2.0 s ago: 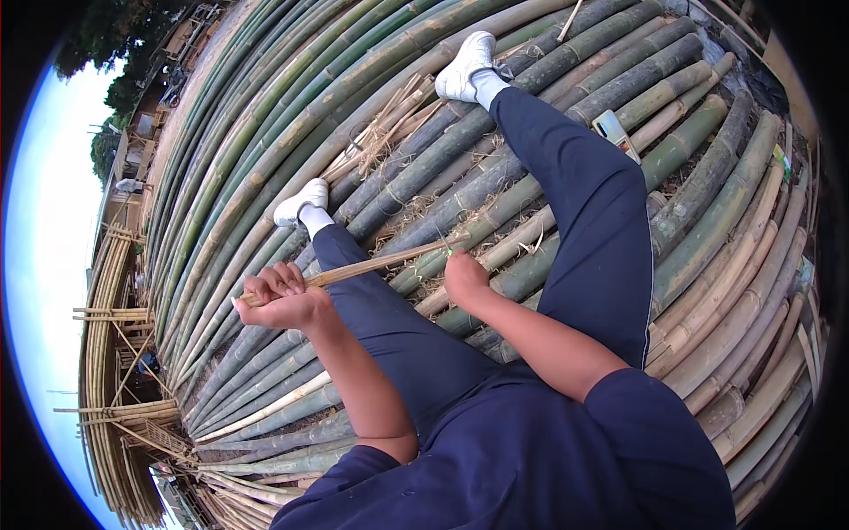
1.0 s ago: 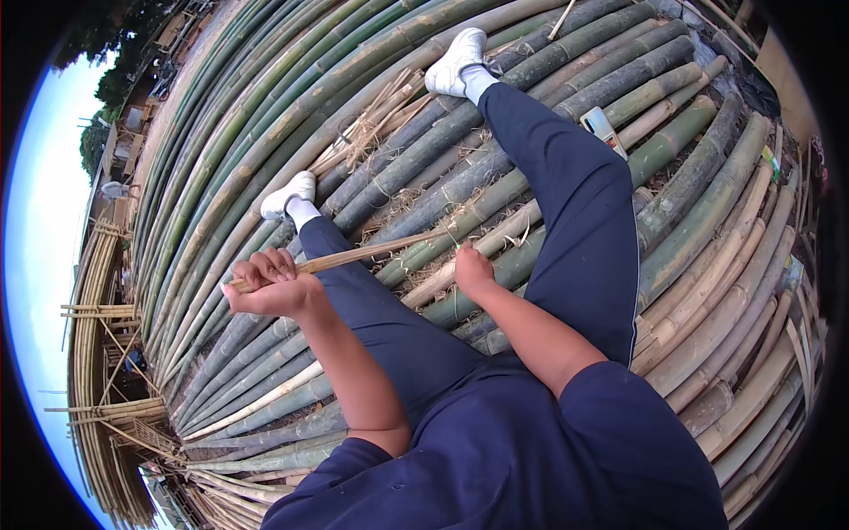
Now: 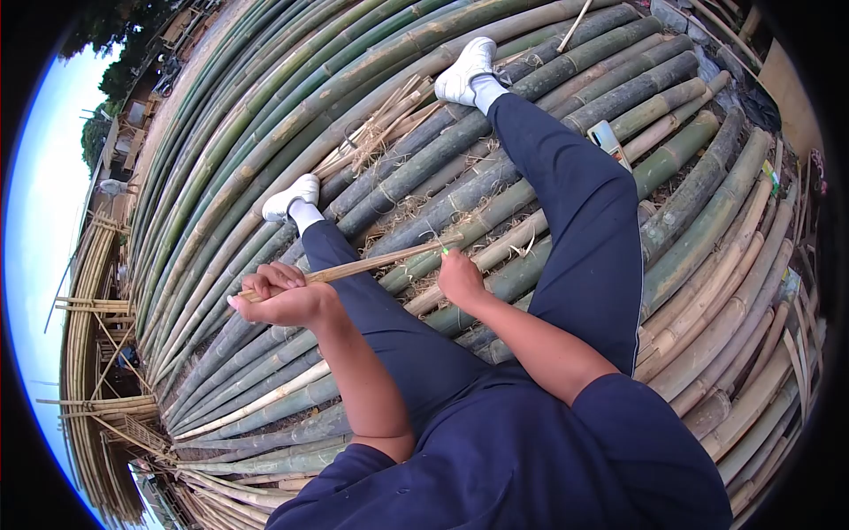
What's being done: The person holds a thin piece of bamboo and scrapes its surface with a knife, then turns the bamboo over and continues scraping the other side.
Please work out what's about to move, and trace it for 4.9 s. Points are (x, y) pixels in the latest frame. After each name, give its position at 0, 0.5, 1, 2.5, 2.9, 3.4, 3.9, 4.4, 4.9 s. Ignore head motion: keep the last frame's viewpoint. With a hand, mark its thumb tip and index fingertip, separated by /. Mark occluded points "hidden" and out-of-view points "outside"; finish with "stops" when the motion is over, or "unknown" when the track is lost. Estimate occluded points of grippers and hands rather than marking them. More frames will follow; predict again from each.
thin bamboo strip: (350, 269) (354, 267) (353, 263) (351, 269) (339, 275) (323, 284) (308, 308) (335, 301) (328, 271)
knife with green handle: (443, 248) (408, 255) (398, 260) (422, 207) (423, 209) (424, 261) (401, 262) (383, 274) (438, 193)
left hand: (228, 301)/(268, 291) (232, 299)/(273, 292) (233, 293)/(275, 287) (259, 297)/(302, 304) (260, 303)/(306, 308) (239, 302)/(287, 303) (261, 326)/(309, 325) (287, 311)/(332, 315) (261, 333)/(313, 302)
right hand: (444, 258)/(451, 260) (411, 263)/(422, 262) (401, 268)/(411, 270) (433, 207)/(445, 232) (434, 209)/(446, 232) (428, 267)/(437, 275) (412, 267)/(425, 278) (395, 284)/(411, 292) (449, 195)/(458, 218)

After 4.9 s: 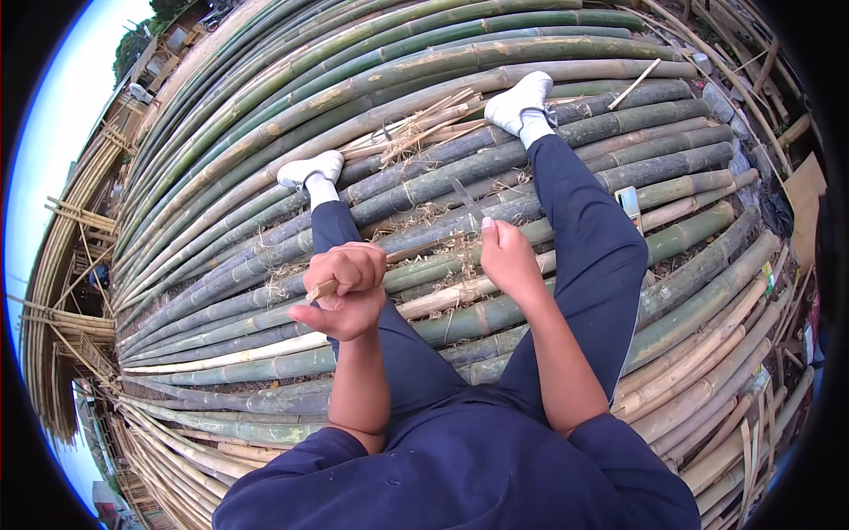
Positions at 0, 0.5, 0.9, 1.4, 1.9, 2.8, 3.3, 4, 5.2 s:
thin bamboo strip: (371, 265) (385, 269) (385, 264) (379, 265) (371, 260) (368, 223) (373, 227) (370, 238) (373, 240)
knife with green handle: (478, 215) (457, 251) (425, 255) (448, 259) (440, 261) (395, 248) (399, 241) (397, 237) (392, 235)
left hand: (287, 311)/(343, 290) (289, 300)/(334, 299) (289, 289)/(332, 291) (269, 290)/(316, 292) (260, 282)/(305, 286) (249, 211)/(292, 226) (256, 217)/(298, 234) (254, 235)/(298, 247) (256, 241)/(300, 254)
right hand: (489, 220)/(489, 243) (453, 252)/(458, 262) (427, 262)/(432, 274) (447, 261)/(451, 271) (439, 263)/(443, 273) (393, 258)/(399, 256) (397, 249)/(403, 253) (402, 245)/(407, 256) (403, 242)/(406, 259)

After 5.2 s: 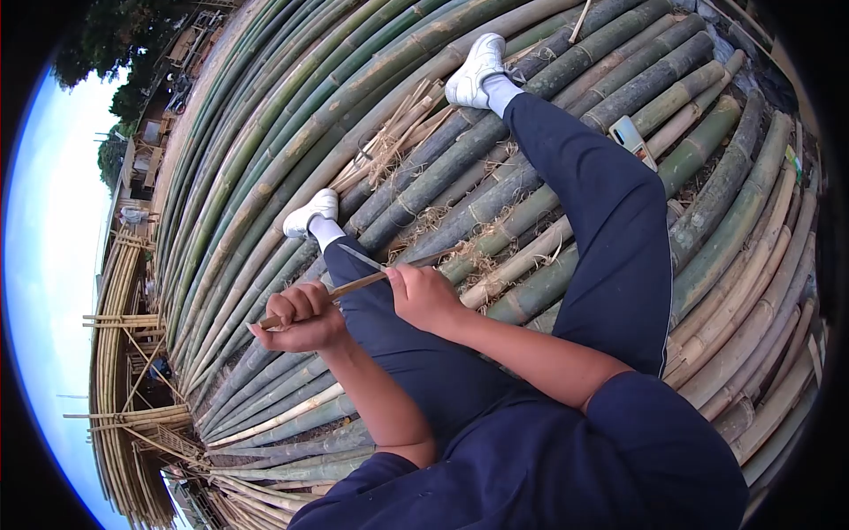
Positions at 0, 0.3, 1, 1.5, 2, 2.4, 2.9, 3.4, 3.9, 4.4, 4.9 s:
thin bamboo strip: (354, 285) (350, 288) (355, 290) (354, 292) (359, 307) (323, 319) (341, 339) (339, 352) (343, 351) (343, 345) (344, 338)
knife with green handle: (381, 268) (460, 256) (422, 265) (377, 268) (387, 276) (450, 208) (503, 197) (479, 233) (486, 232) (510, 234) (503, 252)
left hand: (247, 325)/(291, 322) (243, 334)/(282, 328) (252, 332)/(294, 328) (252, 334)/(298, 329) (260, 349)/(306, 346) (194, 407)/(240, 390) (194, 418)/(238, 410) (198, 430)/(239, 423) (200, 426)/(241, 420) (220, 401)/(261, 395) (234, 384)/(276, 378)
right hand: (392, 271)/(404, 284) (454, 260)/(462, 272) (424, 268)/(435, 277) (388, 268)/(400, 282) (402, 274)/(416, 288) (463, 207)/(478, 234) (504, 205)/(521, 214) (462, 244)/(479, 253) (471, 244)/(482, 253) (519, 237)/(526, 229) (510, 254)/(517, 258)

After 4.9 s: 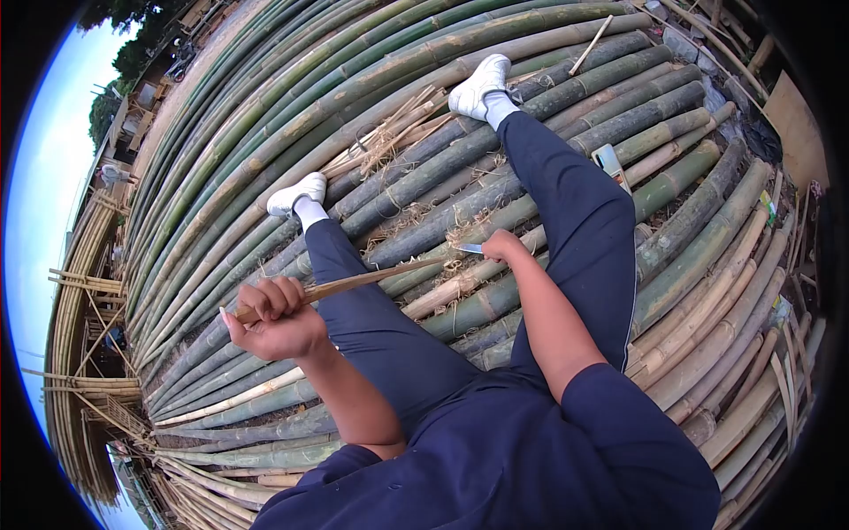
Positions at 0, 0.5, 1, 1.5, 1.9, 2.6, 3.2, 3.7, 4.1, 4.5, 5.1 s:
thin bamboo strip: (340, 285) (312, 300) (284, 319) (292, 309) (297, 298) (365, 259) (387, 253) (386, 259) (374, 263) (367, 259) (375, 257)
knife with green handle: (480, 249) (478, 245) (431, 120) (465, 183) (488, 241) (489, 231) (487, 210) (382, 262) (369, 278) (364, 279) (449, 254)
left hand: (220, 316)/(265, 316) (210, 337)/(251, 336) (207, 351)/(245, 347) (237, 325)/(272, 313) (268, 337)/(285, 312) (322, 284)/(334, 284) (269, 308)/(345, 291) (300, 299)/(348, 300) (290, 306)/(332, 308) (284, 302)/(327, 306) (308, 291)/(349, 299)
right hand: (487, 252)/(493, 257) (475, 237)/(472, 250) (430, 121)/(437, 134) (467, 181)/(478, 186) (490, 241)/(495, 250) (494, 231)/(496, 237) (492, 221)/(490, 219) (393, 276)/(407, 278) (380, 293)/(397, 290) (390, 297)/(396, 294) (455, 270)/(456, 264)

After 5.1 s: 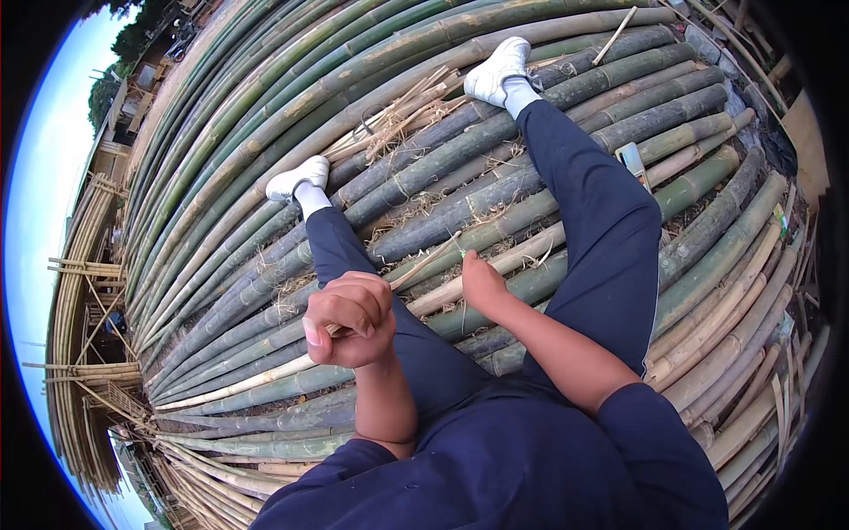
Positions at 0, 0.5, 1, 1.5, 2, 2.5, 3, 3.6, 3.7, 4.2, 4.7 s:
thin bamboo strip: (393, 284) (373, 273) (381, 272) (399, 261) (380, 273) (404, 248) (415, 241) (469, 194) (462, 183) (409, 192) (403, 139)
knife with green handle: (463, 253) (481, 211) (490, 197) (414, 245) (486, 190) (488, 196) (461, 228) (504, 188) (519, 187) (508, 198) (528, 158)
left hand: (313, 328)/(361, 330) (282, 320)/(323, 325) (278, 316)/(324, 326) (320, 300)/(357, 306) (266, 305)/(317, 320) (292, 247)/(336, 263) (295, 200)/(339, 232) (391, 74)/(413, 127) (390, 59)/(411, 107) (329, 117)/(346, 171) (290, 72)/(313, 133)
right hand: (468, 271)/(470, 265) (485, 223)/(491, 225) (496, 211)/(501, 217) (432, 261)/(440, 264) (488, 205)/(484, 209) (492, 212)/(488, 214) (471, 240)/(473, 237) (514, 200)/(514, 202) (524, 202)/(524, 204) (514, 210)/(508, 211) (536, 170)/(524, 180)

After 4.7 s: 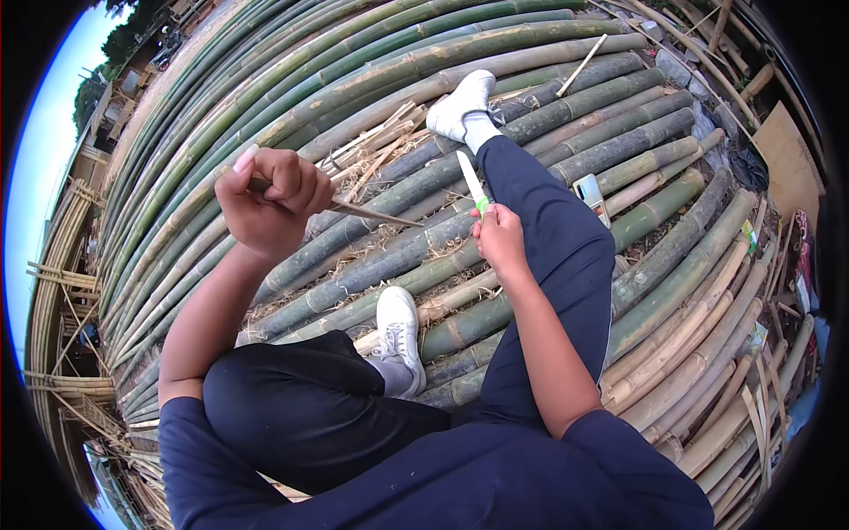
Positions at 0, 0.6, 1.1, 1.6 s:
thin bamboo strip: (342, 207) (378, 183) (360, 200) (362, 211)
knife with green handle: (479, 199) (484, 202) (450, 212) (405, 228)
left hand: (244, 151)/(268, 199) (276, 148)/(303, 188) (254, 171)/(288, 211) (256, 181)/(299, 219)
right hand: (486, 210)/(474, 220) (490, 209)/(478, 219) (456, 220)/(453, 225) (410, 241)/(419, 243)

